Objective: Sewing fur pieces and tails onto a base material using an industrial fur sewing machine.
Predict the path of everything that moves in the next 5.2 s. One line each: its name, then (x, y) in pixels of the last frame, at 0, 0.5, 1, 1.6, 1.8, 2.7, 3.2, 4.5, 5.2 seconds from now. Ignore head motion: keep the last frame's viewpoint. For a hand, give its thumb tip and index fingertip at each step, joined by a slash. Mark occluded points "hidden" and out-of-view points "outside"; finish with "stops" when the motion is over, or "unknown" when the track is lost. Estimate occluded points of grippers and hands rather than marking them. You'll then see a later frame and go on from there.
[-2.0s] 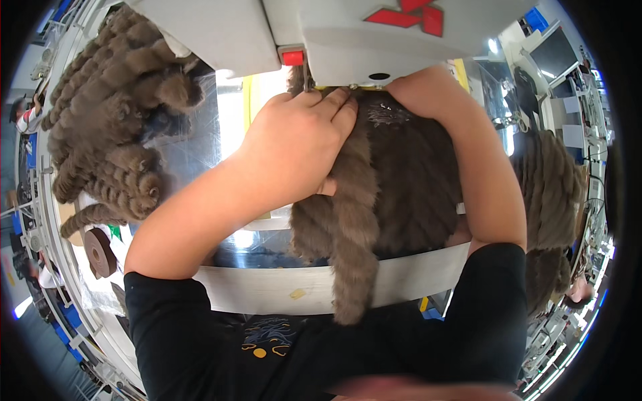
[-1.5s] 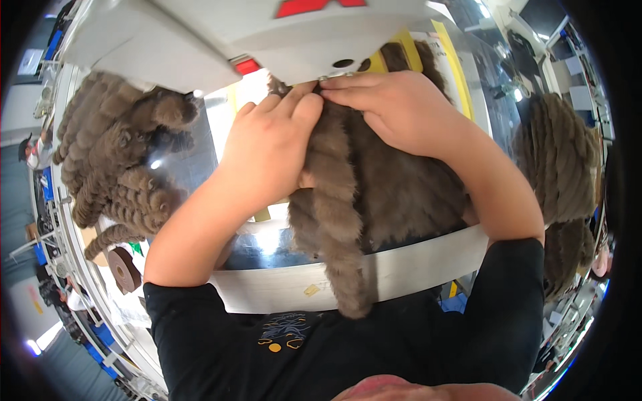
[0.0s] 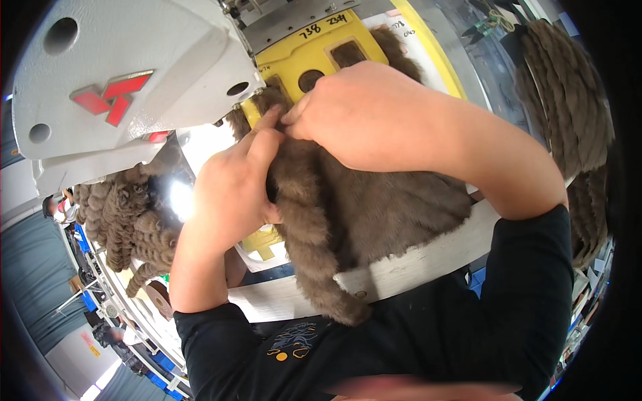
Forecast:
brown fur tail strip: (304, 213) (301, 216) (302, 223) (235, 299) (223, 321) (227, 318) (290, 279) (286, 242) (264, 255)
brown fur panel with silver emblem: (361, 180) (359, 173) (350, 163) (309, 193) (286, 217) (283, 196) stops
left hand: (271, 197)/(269, 140) (264, 196)/(266, 138) (329, 291)/(349, 268) (260, 327)/(226, 319) (263, 336)/(215, 338) (254, 357)/(237, 362) (341, 347)/(336, 358) (370, 319)/(345, 291) (365, 276)/(345, 271)
right hand: (333, 128)/(314, 130) (328, 125)/(311, 131) (326, 117)/(293, 118) (327, 158)/(293, 151) (321, 214)/(290, 204) (252, 309)/(238, 311) (339, 341)/(365, 342) (384, 315)/(401, 299) (365, 302)/(365, 273)

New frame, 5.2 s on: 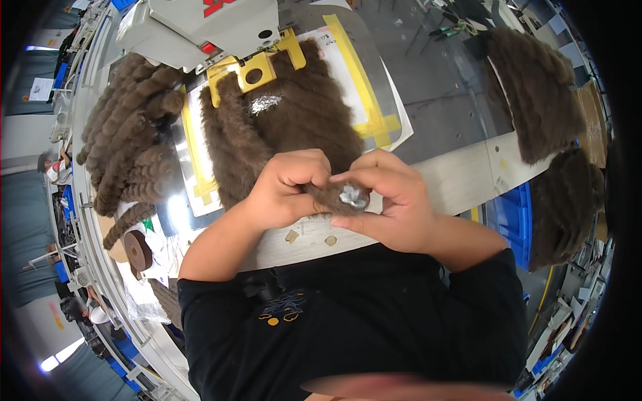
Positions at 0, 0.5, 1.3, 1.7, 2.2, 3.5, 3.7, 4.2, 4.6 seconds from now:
brown fur tail strip: (252, 163) (253, 162) (253, 154) (302, 172) (292, 161) (287, 162) (284, 161) (284, 163) (288, 158)
left hand: (336, 209)/(319, 198) (335, 188)/(321, 185) (344, 197)/(333, 177) (304, 139)/(339, 117) (285, 111)/(298, 80) (277, 95)/(285, 77) stops
right hand: (334, 223)/(335, 183) (343, 206)/(338, 167) (344, 191)/(350, 164) (316, 79)/(320, 81) (294, 65)/(296, 52) (298, 54)/(293, 40) (291, 52)/(288, 38) (298, 54)/(297, 43) (324, 65)/(296, 63)

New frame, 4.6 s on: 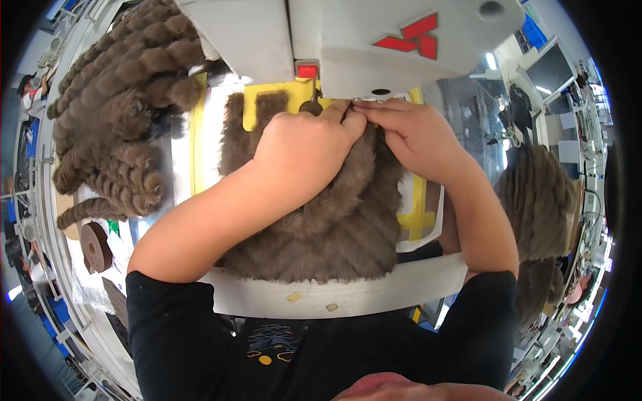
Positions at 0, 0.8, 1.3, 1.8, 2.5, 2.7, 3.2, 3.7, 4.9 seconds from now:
brown fur tail strip: (313, 218) (315, 224) (315, 224) (322, 224) (328, 222) (332, 221) (341, 215) (338, 205) (303, 200)
left hand: (325, 134)/(341, 116) (327, 139)/(336, 121) (328, 139)/(335, 120) (334, 141)/(345, 118) (336, 162)/(355, 137) (339, 165)/(362, 141) (338, 159)/(360, 139) (335, 146)/(351, 121) (313, 131)/(325, 118)
right hand: (389, 130)/(360, 110) (381, 139)/(365, 121) (379, 133)/(369, 122) (386, 131)/(378, 128) (398, 121)/(373, 110) (400, 120)/(373, 109) (402, 110)/(380, 103) (400, 96)/(393, 85) (378, 128)/(354, 116)

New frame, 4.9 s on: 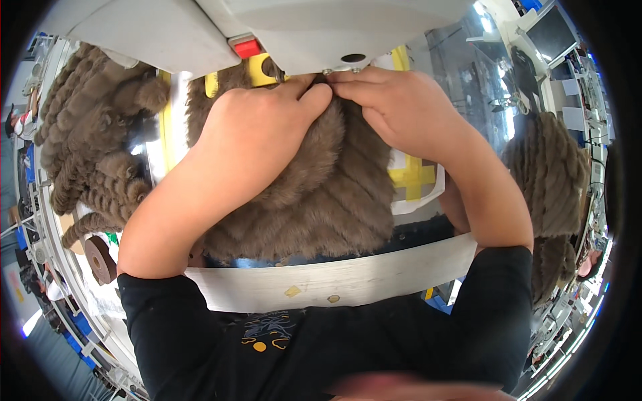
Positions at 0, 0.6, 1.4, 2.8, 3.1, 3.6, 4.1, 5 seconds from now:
brown fur tail strip: (290, 189) (292, 206) (305, 218) (383, 198) (375, 281) (414, 264) (569, 216) hidden
brown fur panel with silver emblem: (298, 170) (298, 170) (298, 170) (369, 182) (373, 238) (449, 238) (581, 188) (547, 176)
left hand: (292, 112)/(305, 97) (292, 132)/(310, 112) (300, 153)/(323, 124) (387, 200)/(380, 189) (360, 285)/(376, 272) (340, 272)/(336, 235) (339, 246)/(343, 219) (348, 253)/(351, 222)
right hand: (368, 101)/(340, 90) (366, 112)/(344, 102) (373, 123)/(359, 124) (461, 142)/(451, 117) (434, 196)/(420, 169) (496, 214)/(499, 192) unknown

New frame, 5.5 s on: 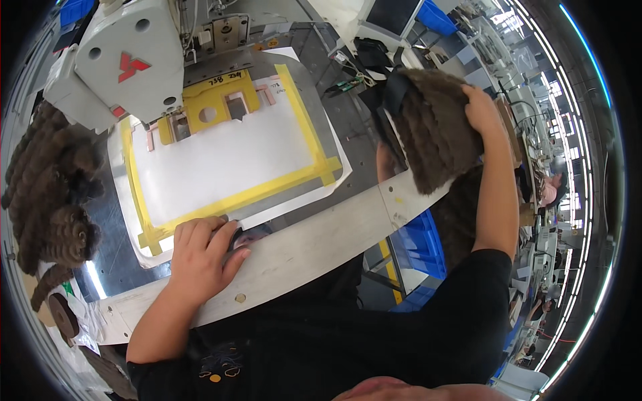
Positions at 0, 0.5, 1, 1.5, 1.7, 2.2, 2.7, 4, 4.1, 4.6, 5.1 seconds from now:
brown fur panel with black backing and straps: hidden hidden (159, 367) (156, 351) (156, 349) (138, 369) (54, 322) (252, 185) stops
left hand: (241, 253)/(232, 225) (256, 248)/(241, 232) (69, 297)/(68, 297) (117, 347)/(113, 354) (123, 356)/(126, 360) (105, 375)/(112, 372) unknown
right hand: (472, 101)/(463, 86) (472, 80)/(461, 64) (285, 147)/(266, 144) (262, 164)/(258, 164) (262, 168)/(258, 166) (259, 167)/(257, 166) (225, 234)/(190, 201) (305, 266)/(322, 267) (310, 267)/(318, 261) (338, 281)/(327, 275) (337, 273)/(315, 260)

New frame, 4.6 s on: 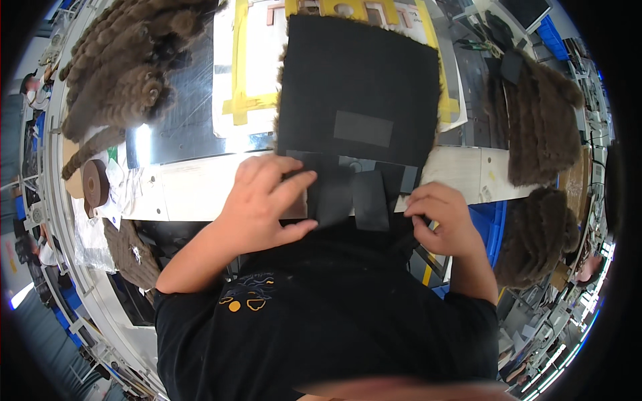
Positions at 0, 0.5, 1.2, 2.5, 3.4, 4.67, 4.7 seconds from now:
brown fur panel with black backing and straps: (359, 95) (356, 100) (356, 111) (343, 156) (350, 134) (346, 99) (346, 99)
left hand: (305, 216)/(305, 176) (293, 219)/(318, 195) (297, 203)/(316, 183) (294, 33)/(288, 46) outside (277, 30)/(275, 23) (277, 28)/(275, 23)
right hand: (414, 226)/(408, 214) (415, 218)/(404, 192) (420, 200)/(417, 187) (383, 31)/(395, 41) (408, 3)/(411, 9) (400, 38)/(403, 28) (399, 36)/(402, 26)

